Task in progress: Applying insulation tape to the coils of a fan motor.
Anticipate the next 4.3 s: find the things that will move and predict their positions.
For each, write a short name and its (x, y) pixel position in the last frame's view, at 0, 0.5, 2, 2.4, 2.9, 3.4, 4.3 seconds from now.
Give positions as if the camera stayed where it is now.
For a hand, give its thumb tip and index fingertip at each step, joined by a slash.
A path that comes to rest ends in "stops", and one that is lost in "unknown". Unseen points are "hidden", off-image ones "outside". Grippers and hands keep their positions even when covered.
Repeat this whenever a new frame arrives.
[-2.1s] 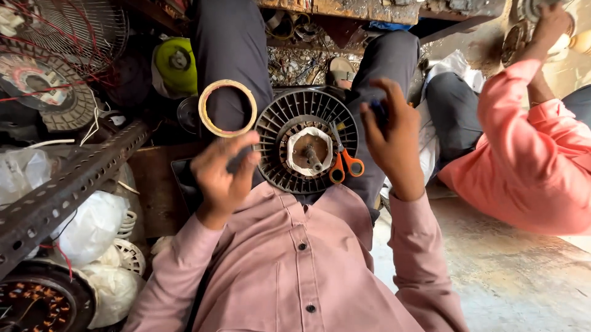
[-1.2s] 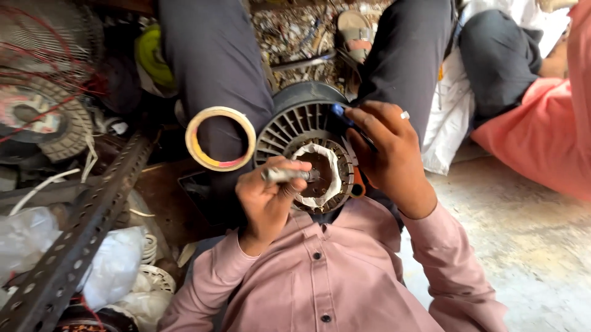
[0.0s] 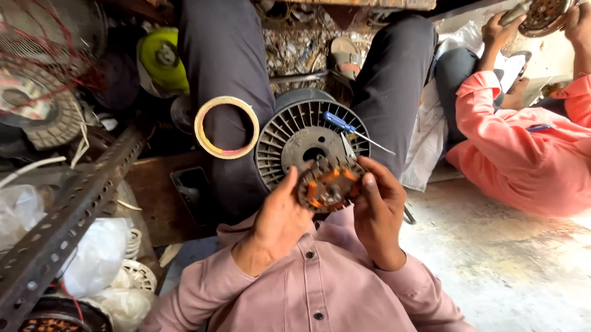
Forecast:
fan motor stator with copper coils: (330, 185) (312, 163) (327, 136) (339, 148) (330, 148) (311, 143) (315, 144)
left hand: (292, 167)/(327, 164) (275, 197)/(276, 162) (318, 134)/(311, 126) (317, 146)/(307, 115) (333, 160)/(320, 131) (320, 153)/(305, 123) (315, 153)/(301, 122)
right hand: (369, 175)/(361, 158) (345, 169)/(344, 143) (351, 147)/(358, 131) (363, 150)/(371, 117) (346, 161)/(341, 139) (337, 152)/(331, 145) (337, 155)/(341, 142)

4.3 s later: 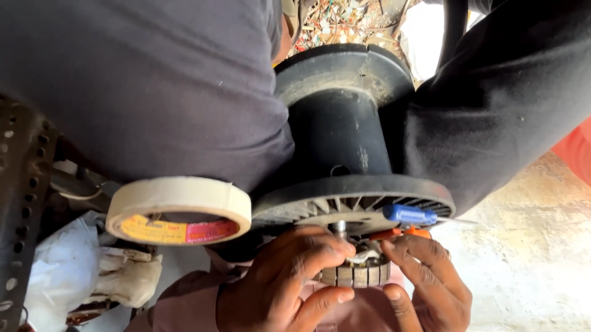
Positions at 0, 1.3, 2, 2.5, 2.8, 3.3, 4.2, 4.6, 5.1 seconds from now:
fan motor stator with copper coils: (351, 271) (345, 266) (340, 270) (341, 275) (339, 274) (330, 268) (337, 254) (346, 255) (358, 241)
left hand: (348, 297)/(338, 256) (331, 279)/(329, 246) (323, 285)/(317, 255) (330, 294)/(320, 260) (328, 298)/(319, 261) (316, 292)/(305, 251) (323, 296)/(313, 252) (331, 301)/(320, 253) (324, 291)/(327, 250)
right hand: (380, 284)/(391, 244) (390, 286)/(378, 254) (396, 294)/(389, 255) (364, 296)/(377, 264) (366, 300)/(377, 258) (358, 292)/(371, 246) (344, 277)/(336, 264) (340, 273)/(325, 268) (353, 266)/(343, 263)

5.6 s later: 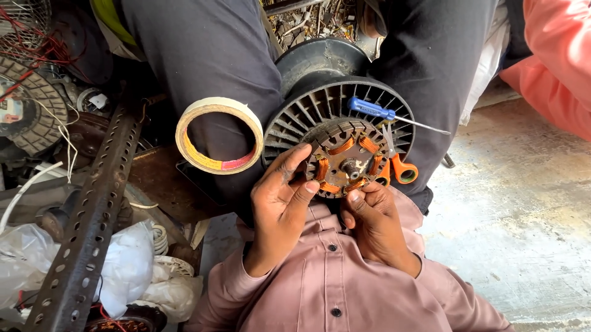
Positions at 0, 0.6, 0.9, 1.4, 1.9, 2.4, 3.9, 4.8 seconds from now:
fan motor stator with copper coils: (345, 160) (346, 162) (345, 164) (342, 165) (339, 169) (325, 175) stops
roll of masking tape: (219, 136) (219, 136) (219, 136) (219, 136) (219, 136) (219, 136) (318, 310) (320, 276)
blue-handled screwdriver: (386, 113) (386, 113) (386, 113) (386, 113) (386, 113) (392, 107) (356, 139) (356, 139)
left hand: (313, 180)/(306, 146) (310, 180)/(307, 145) (309, 182)/(305, 149) (306, 184)/(300, 150) (298, 186)/(298, 150) (244, 184)/(173, 150) outside outside/(319, 293)
right hand: (353, 193)/(352, 189) (351, 194)/(347, 193) (350, 197)/(345, 195) (347, 197)/(344, 196) (391, 205)/(388, 190) (408, 151)/(405, 134) outside (357, 273)/(356, 270)

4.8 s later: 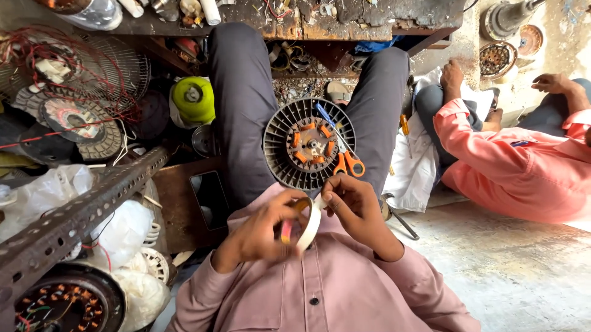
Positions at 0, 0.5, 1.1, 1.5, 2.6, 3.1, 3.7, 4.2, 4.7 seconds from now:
fan motor stator with copper coils: (311, 144) (311, 144) (311, 144) (311, 144) (311, 144) (311, 144) (303, 140) stops
roll of masking tape: (301, 224) (283, 179) (275, 139) (276, 138) (274, 139) (272, 142) (274, 141) (276, 140) (276, 136)
left hand: (303, 249)/(299, 226) (289, 171)/(281, 169) (300, 117)/(277, 101) (306, 114)/(286, 95) (306, 124)/(288, 99) (304, 127)/(283, 104) (302, 127)/(286, 95) (304, 117)/(281, 101) (301, 118)/(279, 95)
right hand: (326, 195)/(325, 197) (323, 160)/(338, 147) (328, 144)/(349, 145) (324, 148)/(337, 151) (329, 142)/(335, 140) (316, 146)/(322, 136) (312, 143)/(319, 129) (309, 147)/(311, 130) (306, 143)/(305, 123)

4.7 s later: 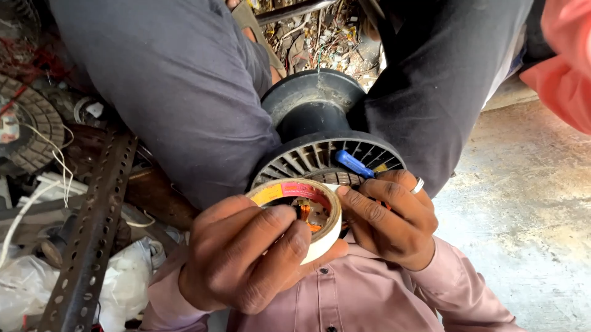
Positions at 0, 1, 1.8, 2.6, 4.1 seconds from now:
fan motor stator with copper coils: (331, 200) (321, 202) (302, 206) (285, 205) (276, 206)
roll of masking tape: (293, 221) (268, 204) (242, 220) (238, 232) (235, 237)
left hand: (342, 247)/(298, 231) (262, 219)/(245, 185) (228, 233)/(214, 206) (226, 247)/(217, 219) (221, 256)/(210, 226)
right hand: (341, 199)/(341, 186) (339, 202)/(329, 188) (326, 195)/(319, 189) (312, 201)/(299, 188) (295, 195)/(281, 188)

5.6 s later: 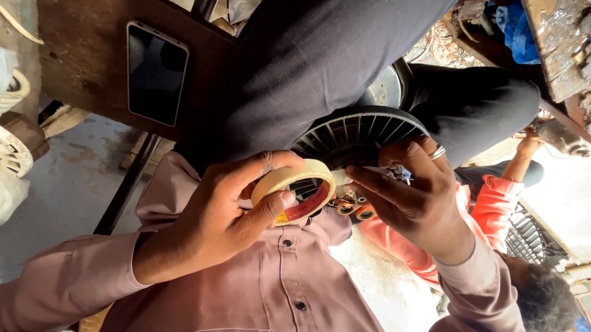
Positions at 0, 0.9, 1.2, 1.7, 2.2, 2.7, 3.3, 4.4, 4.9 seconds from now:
fan motor stator with copper coils: (351, 183) (365, 179) (370, 179) (378, 178) (377, 189) (371, 189) (372, 187) (364, 177) (364, 179)
roll of masking tape: (293, 191) (299, 185) (311, 184) (347, 174) (352, 183) (352, 173) (332, 178) (309, 181) (304, 182)
left hand: (291, 195)/(299, 163) (290, 192)/(300, 151) (299, 195)/(302, 135) (330, 189)/(338, 120) (359, 202)/(386, 129) (363, 192)/(407, 140) (333, 191)/(340, 165) (310, 201)/(315, 167) (300, 189)/(308, 159)
right hand: (357, 185)/(352, 167) (345, 204)/(375, 171) (335, 189)/(387, 190) (346, 203)/(425, 186) (379, 190)/(393, 179) (379, 186)/(393, 177) (381, 185)/(393, 175) (368, 173)/(378, 164) (361, 178)/(379, 162)

